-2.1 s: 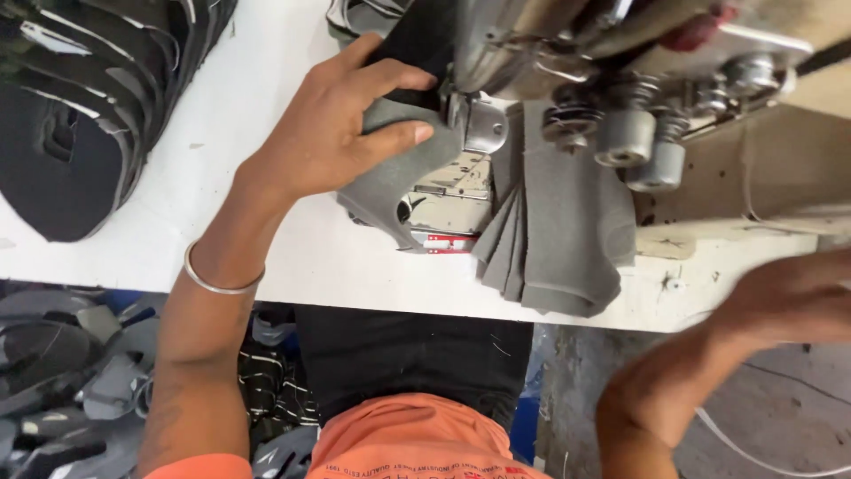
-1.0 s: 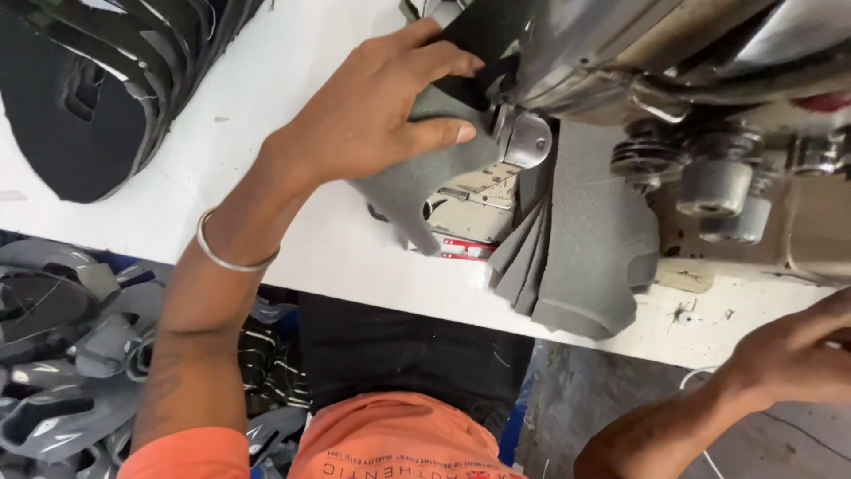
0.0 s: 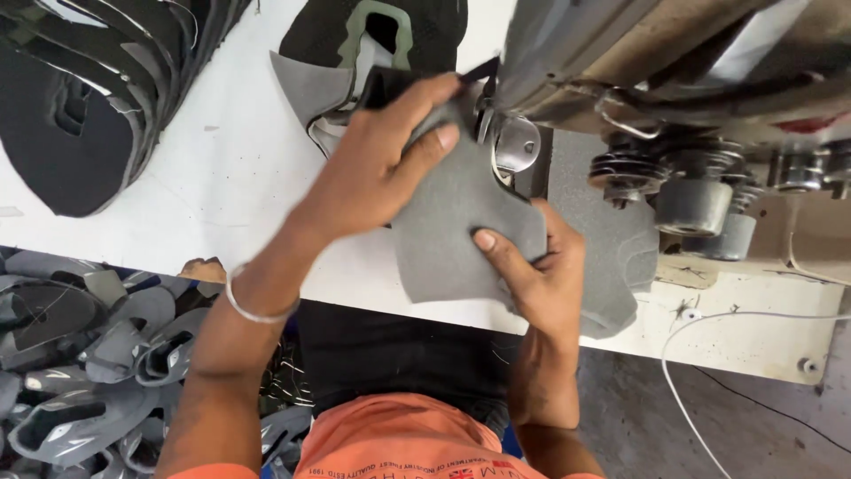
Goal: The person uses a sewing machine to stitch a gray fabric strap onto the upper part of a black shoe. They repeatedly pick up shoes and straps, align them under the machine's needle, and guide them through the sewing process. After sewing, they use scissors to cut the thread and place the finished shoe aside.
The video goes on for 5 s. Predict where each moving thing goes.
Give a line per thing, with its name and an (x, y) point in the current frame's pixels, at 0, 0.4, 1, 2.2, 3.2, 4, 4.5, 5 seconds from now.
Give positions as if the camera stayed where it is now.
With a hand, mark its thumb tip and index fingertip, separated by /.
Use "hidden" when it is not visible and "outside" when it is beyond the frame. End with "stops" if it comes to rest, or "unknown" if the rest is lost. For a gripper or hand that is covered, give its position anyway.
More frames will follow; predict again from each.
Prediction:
black shoe upper with gray lining: (459, 206) (430, 164) (447, 202) (432, 93) (428, 194) (414, 132) (414, 120) (415, 161)
black shoe upper with gray lining: (366, 60) (370, 35) hidden hidden hidden hidden hidden hidden
left hand: (453, 131)/(457, 80) (334, 24)/outside (475, 284)/(493, 216) (403, 179)/(460, 156) (481, 153)/(481, 139) (442, 204)/(479, 169) (442, 175)/(472, 153) (456, 235)/(462, 208)
right hand: (483, 236)/(495, 225) (459, 229)/(464, 230) (460, 278)/(480, 234) (375, 208)/(385, 208) (430, 219)/(501, 163) (430, 230)/(438, 196) (420, 222)/(412, 200) (460, 238)/(464, 233)

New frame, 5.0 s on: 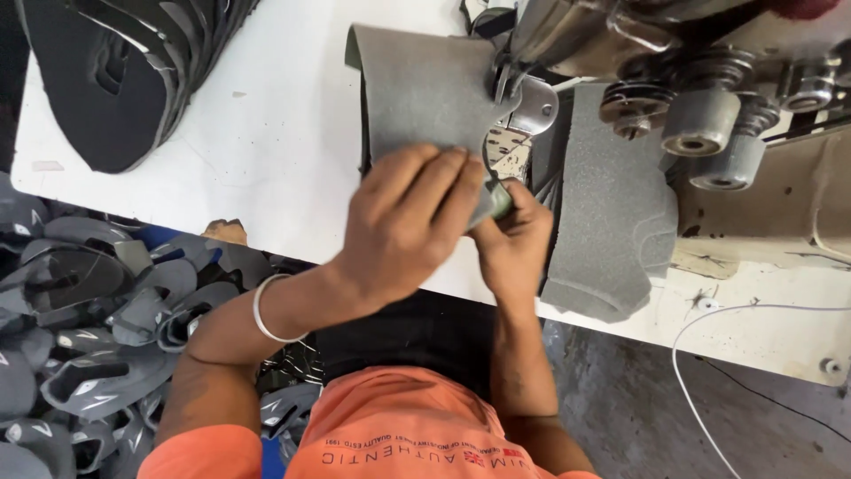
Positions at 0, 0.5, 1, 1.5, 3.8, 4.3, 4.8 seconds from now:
black shoe upper with gray lining: (425, 113) (420, 111) (434, 97) (425, 72) (482, 153) outside outside
left hand: (463, 186)/(470, 156) (492, 195)/(491, 144) (478, 172)/(486, 145) (460, 133)/(462, 126) (509, 131)/(528, 34) outside (429, 11)/outside
right hand: (467, 202)/(472, 197) (484, 187)/(489, 195) (463, 184)/(468, 158) (421, 176)/(410, 164) unknown

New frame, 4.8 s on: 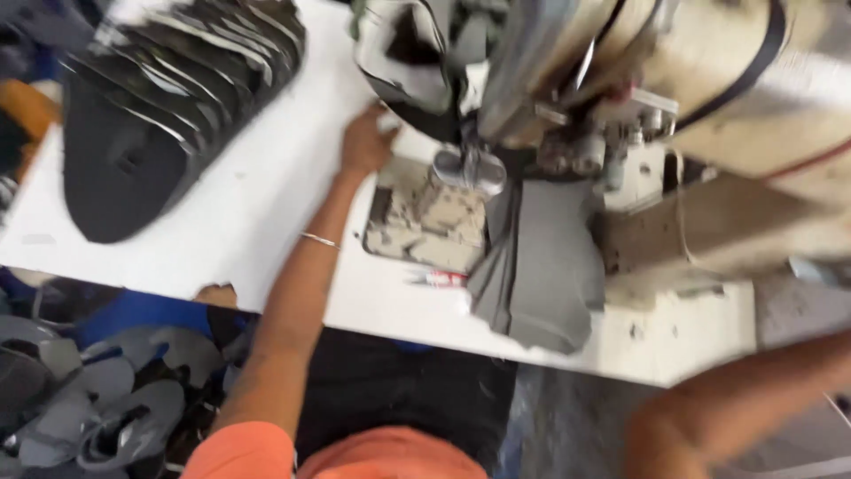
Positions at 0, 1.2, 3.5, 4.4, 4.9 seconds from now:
black shoe upper with gray lining: hidden (512, 31) (488, 77) stops
left hand: (396, 127)/(384, 103) (366, 152)/(362, 137) (372, 163)/(370, 150) (383, 165)/(383, 153) (382, 166)/(380, 153)
right hand: (824, 250)/(827, 249) (501, 85)/(529, 41) unknown

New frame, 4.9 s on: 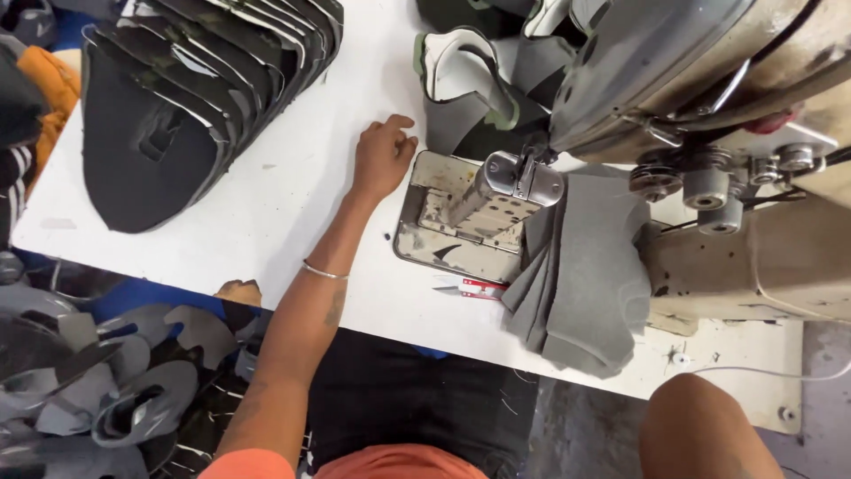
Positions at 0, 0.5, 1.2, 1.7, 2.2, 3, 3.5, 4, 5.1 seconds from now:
black shoe upper with green trim: (146, 157) (146, 157) (146, 157) (136, 144) (69, 167) (362, 178) (355, 190) (384, 204) (485, 146)
gray fabric piece: (598, 273) (598, 273) (590, 238) (595, 227) (603, 236) (564, 310) (369, 306) (368, 333) (435, 242)
left hand: (414, 139)/(413, 125) (405, 139)/(406, 124) (379, 133)/(377, 112) (114, 54)/(127, 44) (115, 81)/(40, 74) (346, 254)/(354, 236) (340, 287)/(339, 280) (369, 290)/(357, 280) (474, 208)/(478, 167)

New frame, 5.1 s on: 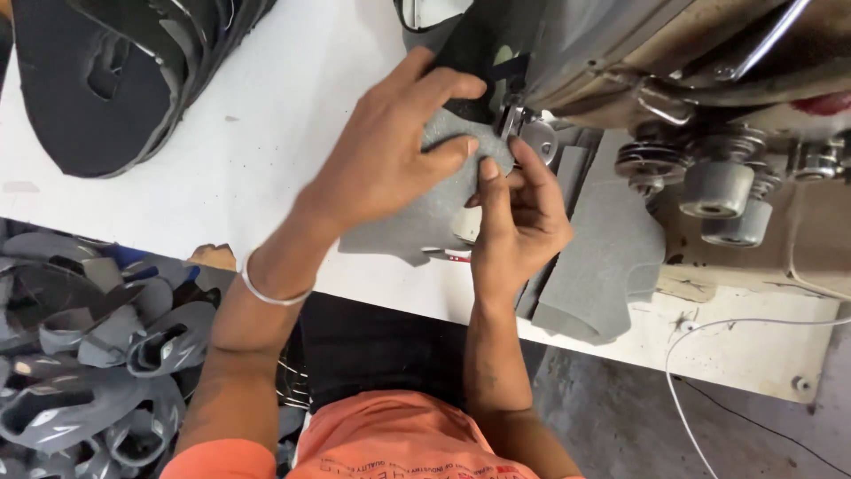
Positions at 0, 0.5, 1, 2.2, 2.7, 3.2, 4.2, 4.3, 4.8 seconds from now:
black shoe upper with gray lining: (432, 19) hidden hidden outside outside (542, 9) hidden hidden hidden
black shoe upper with green trim: (485, 60) (477, 43) (488, 49) (449, 20) (388, 20) (437, 61) (385, 92) (384, 81) (355, 154)
gray fabric piece: (425, 186) (422, 150) (433, 153) (451, 142) (444, 143) (474, 159) (434, 152) (431, 140) (438, 97)
left hand: (468, 144)/(472, 91) (460, 122)/(469, 66) (468, 122)/(481, 54) outside unknown

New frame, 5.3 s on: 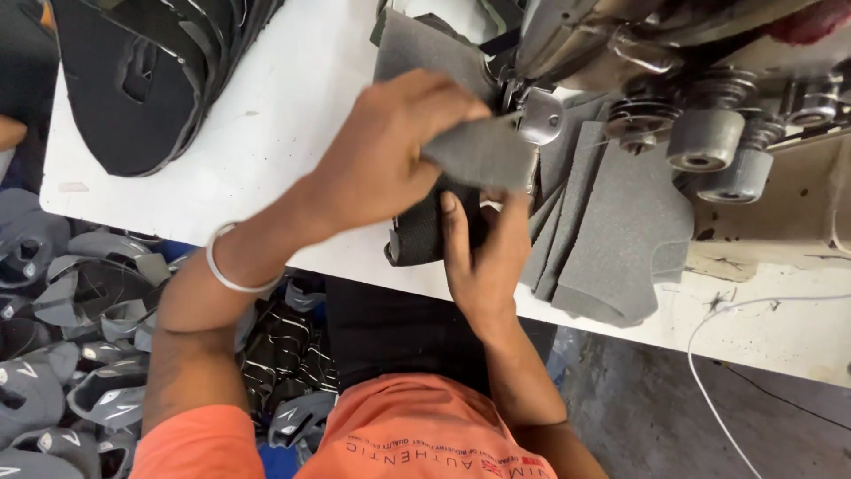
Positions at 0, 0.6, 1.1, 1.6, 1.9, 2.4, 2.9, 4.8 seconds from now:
black shoe upper with green trim: (428, 226) (424, 224) (396, 209) (362, 109) (399, 182) (391, 120) (385, 82) (504, 175)
gray fabric piece: (452, 106) (456, 109) (438, 94) (437, 104) (449, 137) (456, 108) (449, 85) (480, 57)
left hand: (446, 141)/(484, 110) (464, 152)/(490, 125) (428, 145)/(481, 119) (441, 157)/(460, 141) (501, 229)/(508, 197) (476, 189)/(483, 154) (443, 153)/(460, 138) (495, 115)/(442, 39)
right hand: (454, 199)/(530, 154) (437, 189)/(463, 151) (440, 189)/(434, 188) (447, 213)/(457, 185) (513, 221)/(519, 221) (461, 186)/(466, 174) (418, 179)/(399, 179) unknown

